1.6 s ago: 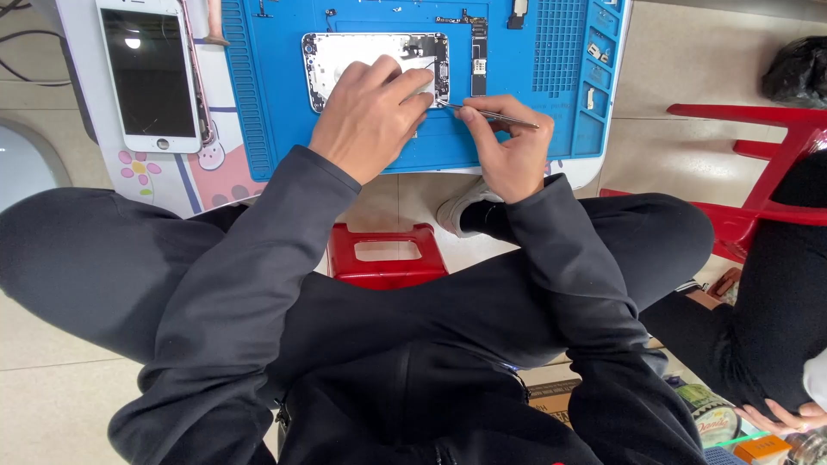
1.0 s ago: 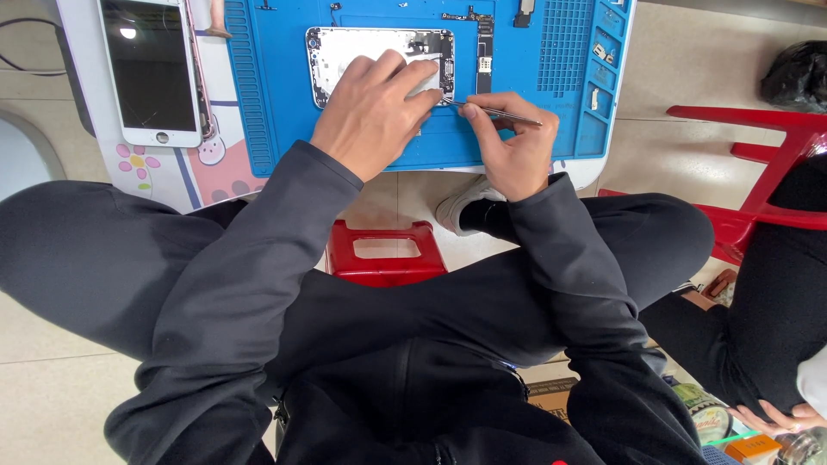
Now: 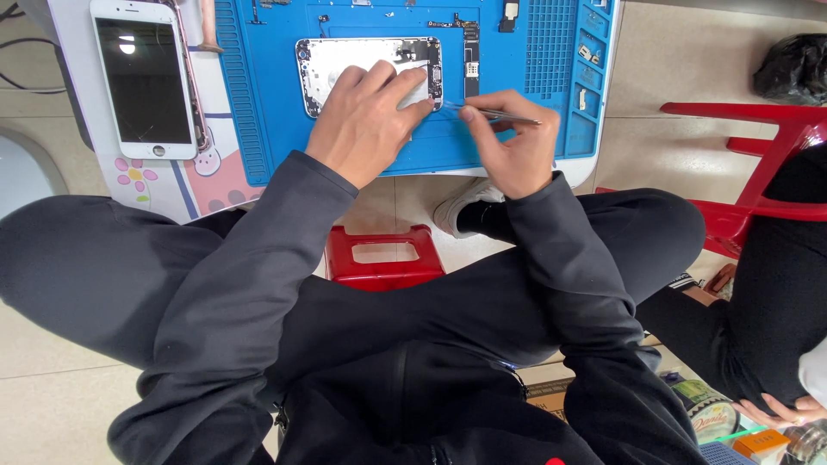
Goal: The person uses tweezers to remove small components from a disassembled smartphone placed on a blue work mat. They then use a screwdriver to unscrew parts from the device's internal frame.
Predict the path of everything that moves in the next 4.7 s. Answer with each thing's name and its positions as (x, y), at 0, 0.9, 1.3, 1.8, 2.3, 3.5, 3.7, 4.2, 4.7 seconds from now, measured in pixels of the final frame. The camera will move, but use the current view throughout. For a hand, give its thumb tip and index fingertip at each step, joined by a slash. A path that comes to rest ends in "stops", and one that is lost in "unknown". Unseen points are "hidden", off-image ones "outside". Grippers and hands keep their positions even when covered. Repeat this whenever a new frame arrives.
curved metal tweezers: (495, 115) (480, 119) (477, 104) (467, 100) (485, 105) stops
right hand: (466, 109)/(466, 102) (454, 115)/(452, 111) (451, 103)/(453, 100) (441, 101)/(449, 103) (455, 101)/(454, 100) stops

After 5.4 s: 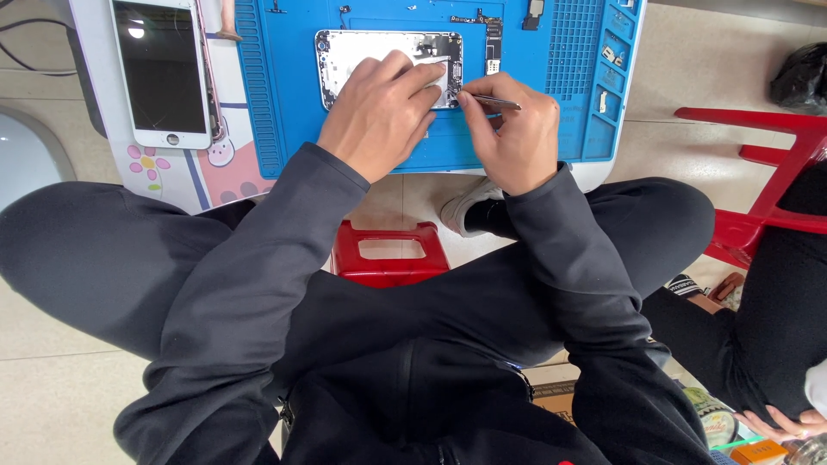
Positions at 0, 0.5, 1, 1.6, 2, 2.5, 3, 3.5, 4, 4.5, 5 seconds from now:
curved metal tweezers: (491, 101) (493, 100) (497, 112) (489, 109) (485, 108) (493, 104) (496, 104) (512, 94) (517, 90) (532, 99) (524, 103)
left hand: (433, 110)/(436, 89) (433, 113)/(434, 92) (439, 105)/(436, 91) (434, 103)/(430, 97) (435, 103)/(430, 97) (437, 104)/(431, 93) (436, 98)/(434, 101) (440, 99)/(438, 84) (446, 93)/(442, 97) (452, 84)/(453, 77) (452, 90)/(461, 77)
right hand: (463, 95)/(464, 91) (466, 93)/(465, 92) (465, 105)/(464, 100) (461, 105)/(462, 103) (459, 104)/(460, 102) (460, 102)/(458, 102) (461, 101)/(462, 100) (475, 94)/(471, 92) (485, 90)/(478, 92) (497, 91)/(497, 88) (489, 95)/(490, 91)

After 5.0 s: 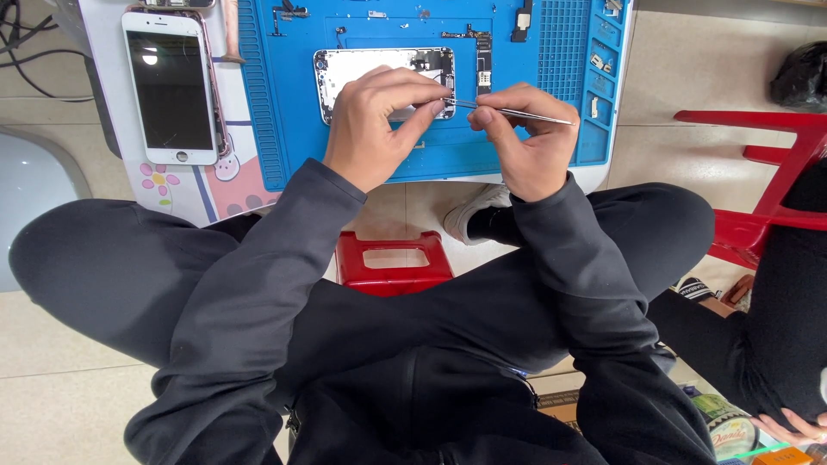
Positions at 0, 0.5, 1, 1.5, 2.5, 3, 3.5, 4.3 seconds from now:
left hand: (442, 103)/(449, 90) (442, 107)/(451, 93) (427, 112)/(426, 112) (422, 113)/(435, 103) (421, 112)/(435, 104) (423, 112)/(437, 104) (423, 113)/(436, 104) (427, 114)/(443, 104)

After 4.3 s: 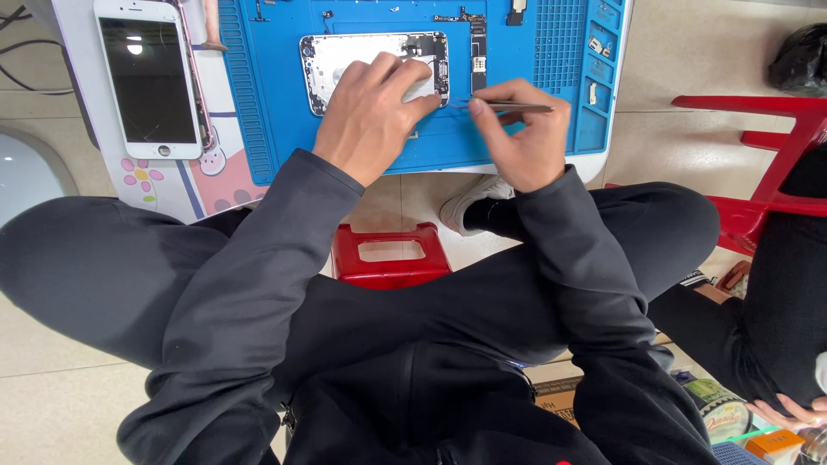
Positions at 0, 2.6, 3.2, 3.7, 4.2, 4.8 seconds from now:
curved metal tweezers: (507, 106) (554, 101) stops
gray precision screwdriver: hidden hidden (494, 110) (490, 90) (475, 92) (468, 94)

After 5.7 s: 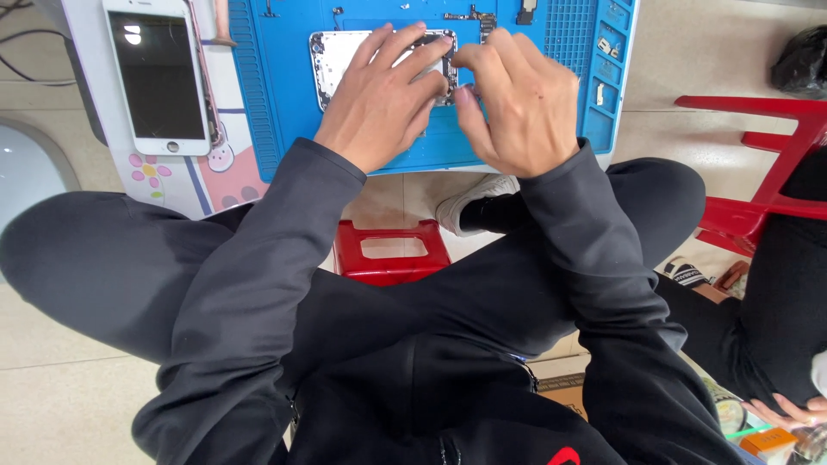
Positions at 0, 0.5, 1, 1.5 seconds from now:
right hand: (465, 72)/(463, 67) (471, 68)/(458, 52) (466, 73)/(451, 47) (452, 73)/(446, 50)

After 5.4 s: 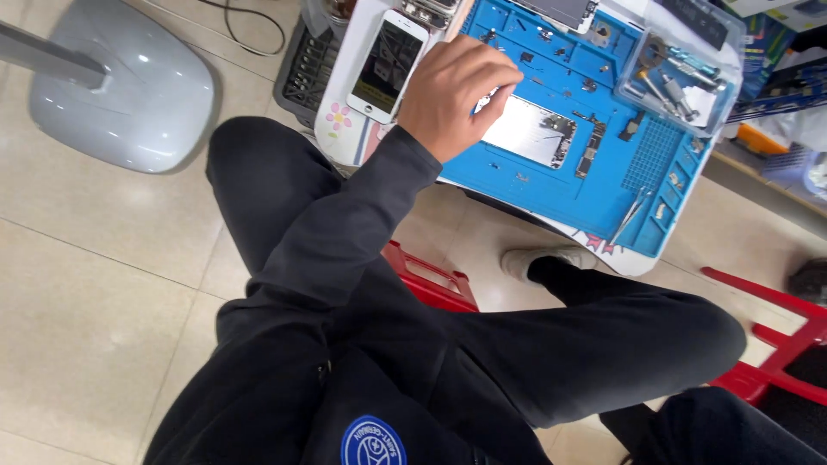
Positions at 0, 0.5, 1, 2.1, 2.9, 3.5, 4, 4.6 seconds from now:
curved metal tweezers: (629, 217) (629, 217) (629, 217) (620, 190) (542, 168) (527, 170) (592, 163) (650, 177)
tiny metal phone bracket: (495, 165) (495, 165) (495, 165) (495, 165) (495, 165) (495, 165) (537, 156) (554, 148)
left hand: (515, 89)/(521, 78) (527, 99)/(535, 83) (525, 101)/(531, 96) (507, 111)/(515, 119) (488, 104)/(498, 111) (506, 112)/(516, 119) (539, 142)/(549, 140) (558, 150)/(564, 145)

